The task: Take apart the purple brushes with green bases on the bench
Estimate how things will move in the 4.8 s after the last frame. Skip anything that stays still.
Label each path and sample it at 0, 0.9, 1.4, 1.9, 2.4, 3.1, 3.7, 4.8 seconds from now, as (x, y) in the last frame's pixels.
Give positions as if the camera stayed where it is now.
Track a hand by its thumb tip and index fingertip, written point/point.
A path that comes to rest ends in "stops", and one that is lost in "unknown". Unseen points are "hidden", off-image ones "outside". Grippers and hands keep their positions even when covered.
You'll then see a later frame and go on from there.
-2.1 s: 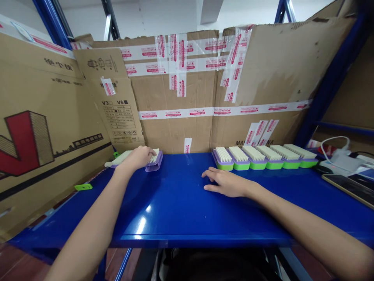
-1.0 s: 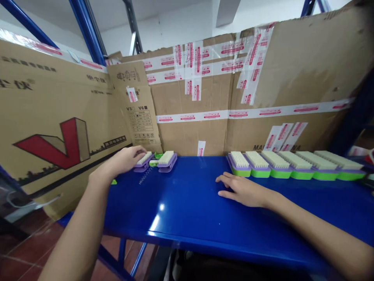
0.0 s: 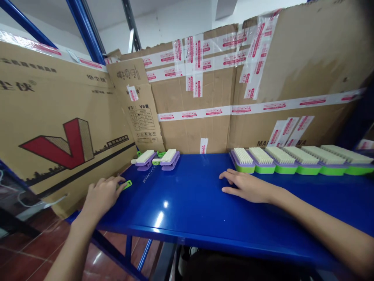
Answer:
small green plastic clip: (126, 185) (126, 178) (131, 166) (132, 164) stops
left hand: (126, 183)/(125, 181) (119, 186)/(114, 188) (130, 172)/(122, 174) unknown
right hand: (222, 188)/(220, 182) (222, 188)/(220, 181) (222, 188)/(220, 181) (222, 188)/(220, 181) (223, 189)/(220, 181) (223, 185)/(221, 181) (231, 162)/(227, 156) (234, 167)/(237, 150)

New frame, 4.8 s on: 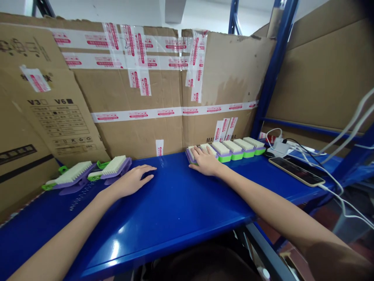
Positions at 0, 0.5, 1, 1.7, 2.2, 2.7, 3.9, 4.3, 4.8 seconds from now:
purple brush with green base: (193, 155) (190, 159) (186, 166) (183, 173) (187, 177) (189, 190) (167, 182) (166, 177) (163, 178)
clear plastic cap: hidden hidden (177, 159) (167, 170) (170, 173) (175, 175) (185, 179) stops
left hand: (154, 175)/(157, 170) (154, 175)/(157, 171) (154, 176)/(157, 171) (160, 176)/(163, 173) (165, 176)/(165, 177) (175, 185)/(171, 190) (165, 177)/(170, 171) (170, 186)/(171, 165) (167, 185)/(164, 168)
right hand: (189, 165)/(190, 149) (184, 168)/(185, 155) (188, 164)/(180, 156) (182, 164)/(175, 165) (179, 162)/(183, 166) (176, 169)/(180, 173) (177, 194)/(175, 175) (172, 189)/(172, 170) (171, 193)/(166, 170)

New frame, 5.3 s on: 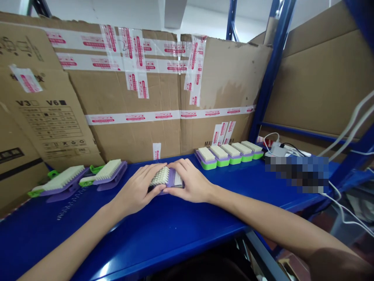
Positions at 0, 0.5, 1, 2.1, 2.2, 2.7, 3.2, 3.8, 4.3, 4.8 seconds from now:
purple brush with green base: (163, 179) (164, 180) (160, 180) (157, 176) (157, 176) (156, 176) (154, 176) (151, 176) stops
clear plastic cap: (178, 180) (180, 175) (177, 177) (180, 178) (181, 177) (183, 173) (179, 177) (178, 172) stops
left hand: (163, 184)/(166, 167) (169, 185)/(169, 166) (164, 183)/(165, 169) (162, 184)/(157, 166) (162, 183)/(156, 166) (160, 176)/(155, 162) (157, 170)/(153, 163) (153, 166)/(148, 162) (149, 164)/(146, 160) (145, 162)/(142, 155)
right hand: (163, 193)/(166, 170) (166, 173)/(173, 171) (164, 185)/(166, 173) (169, 184)/(169, 175) (169, 185)/(168, 174) (171, 181)/(168, 166) (169, 186)/(167, 171) (168, 184)/(171, 164) stops

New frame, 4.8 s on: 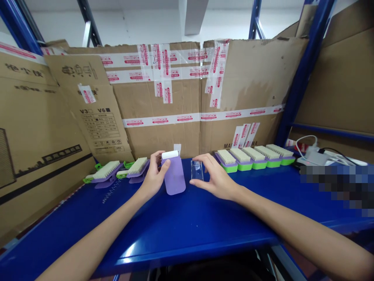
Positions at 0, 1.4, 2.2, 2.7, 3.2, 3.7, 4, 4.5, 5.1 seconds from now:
purple brush with green base: (174, 173) (179, 174) (177, 172) (176, 172) (177, 172) (180, 173) stops
left hand: (169, 160)/(166, 154) (186, 179)/(186, 168) (176, 177)/(174, 162) (176, 180)/(172, 159) (172, 181)/(168, 158) (175, 181)/(171, 164) (173, 185)/(173, 167) (174, 179)/(175, 163) (181, 176)/(178, 160)
right hand: (190, 182)/(192, 162) (197, 183)/(189, 162) (202, 176)/(197, 166) (207, 178)/(200, 165) (203, 179)/(198, 162) (197, 182)/(191, 165) (197, 183)/(191, 165) (198, 180)/(192, 166) (191, 184)/(190, 175)

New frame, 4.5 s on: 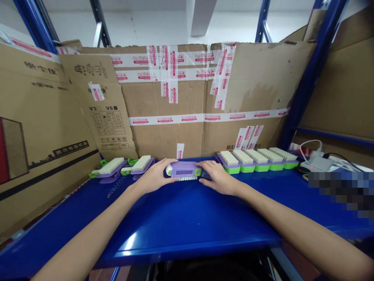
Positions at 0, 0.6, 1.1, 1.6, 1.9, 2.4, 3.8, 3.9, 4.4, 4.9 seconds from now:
purple brush with green base: (184, 170) (185, 173) (189, 177) (191, 176) (192, 176) (193, 176) (198, 181) (198, 181) (198, 184) (198, 185)
left hand: (177, 177)/(178, 161) (184, 175)/(182, 158) (181, 163)/(183, 160) (183, 164)/(184, 162) (184, 166)/(185, 159) (186, 170)/(188, 158) (191, 177)/(191, 169) (191, 178)/(191, 169) (191, 183)/(190, 170) (192, 184)/(190, 173)
right hand: (201, 179)/(195, 166) (194, 183)/(193, 174) (195, 176)/(195, 174) (198, 171)/(195, 165) (200, 168)/(197, 159) (202, 169)/(198, 156) (200, 177)/(197, 162) (199, 177)/(197, 161) (195, 184)/(195, 173) (198, 180)/(197, 173)

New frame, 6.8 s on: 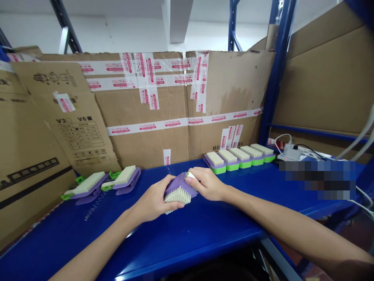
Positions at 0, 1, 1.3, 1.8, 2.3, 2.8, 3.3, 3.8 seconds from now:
left hand: (184, 204)/(179, 183) (183, 204)/(177, 181) (183, 206)/(178, 181) (180, 202)/(176, 179) (183, 203)/(179, 175) (182, 201)/(177, 173) (182, 201)/(180, 172) (181, 199)/(180, 172)
right hand: (185, 179)/(193, 185) (179, 187)/(187, 182) (182, 192)/(188, 183) (183, 186)/(191, 181) (184, 186)/(185, 179) (182, 186)/(183, 177) stops

